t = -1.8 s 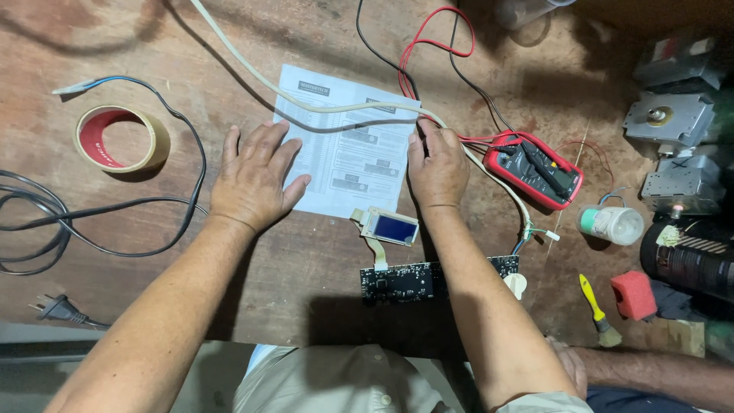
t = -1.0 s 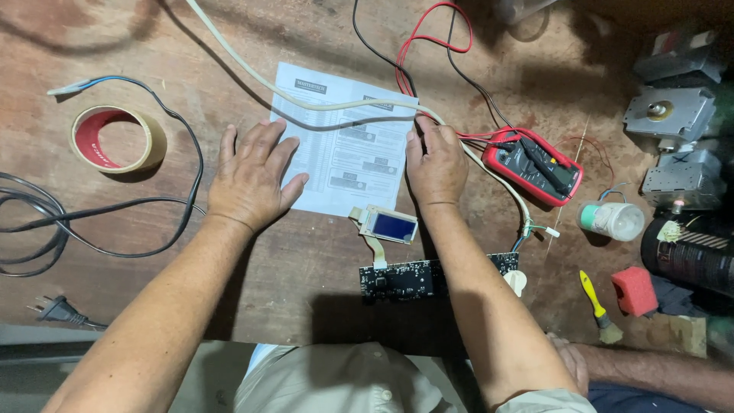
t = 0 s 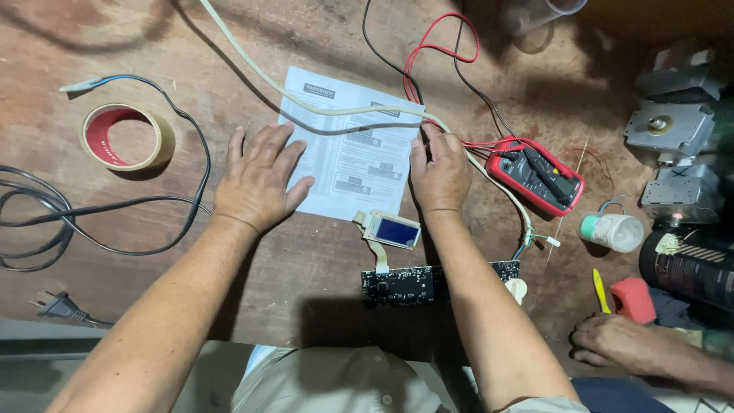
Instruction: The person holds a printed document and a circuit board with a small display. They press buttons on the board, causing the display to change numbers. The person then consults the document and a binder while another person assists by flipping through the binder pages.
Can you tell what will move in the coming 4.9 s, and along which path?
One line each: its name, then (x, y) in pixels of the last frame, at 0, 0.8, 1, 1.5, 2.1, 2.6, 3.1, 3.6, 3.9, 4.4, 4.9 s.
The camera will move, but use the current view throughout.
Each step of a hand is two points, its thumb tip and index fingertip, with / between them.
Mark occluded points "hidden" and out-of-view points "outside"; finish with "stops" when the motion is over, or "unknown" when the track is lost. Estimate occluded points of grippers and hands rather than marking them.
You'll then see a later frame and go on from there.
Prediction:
right hand: (416, 142)/(424, 124) (412, 147)/(423, 126) (413, 147)/(423, 126) (409, 148)/(421, 128) (409, 148)/(419, 133) (408, 148)/(420, 133) (408, 148)/(419, 133) (408, 148)/(420, 132) (408, 147)/(419, 132) (407, 148)/(420, 132) (425, 162)/(434, 144)

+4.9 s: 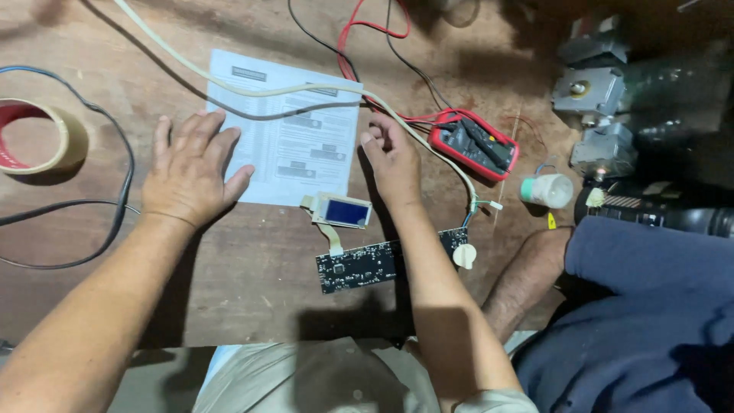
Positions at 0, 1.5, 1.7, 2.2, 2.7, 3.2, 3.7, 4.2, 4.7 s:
left hand: (251, 172)/(236, 132) (250, 173)/(235, 134) (296, 249)/(294, 212) (316, 282)/(317, 240) (317, 282)/(318, 240) (316, 282)/(317, 240) (316, 284)/(316, 242) (317, 282)/(316, 239) (301, 227)/(301, 207)
right hand: (368, 141)/(376, 122) (461, 251)/(471, 263) (461, 254)/(473, 269) (459, 252)/(468, 264) (463, 250)/(468, 264) (463, 250)/(466, 268) (463, 253)/(467, 270) (459, 260)/(468, 264) (425, 294)/(423, 299)

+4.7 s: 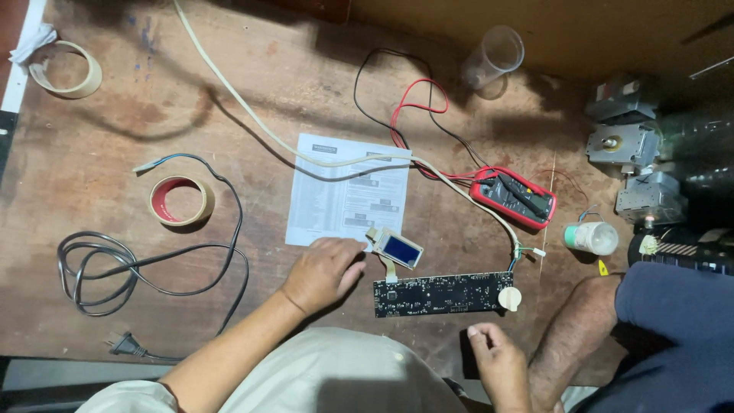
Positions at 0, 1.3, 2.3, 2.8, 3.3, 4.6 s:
left hand: (363, 266)/(363, 250) (352, 204)/(351, 188) (342, 246)/(344, 228) (341, 244)/(343, 227) (341, 245)/(343, 228) (348, 249)/(346, 215)
right hand: (474, 333)/(472, 339) (451, 328)/(451, 344) stops

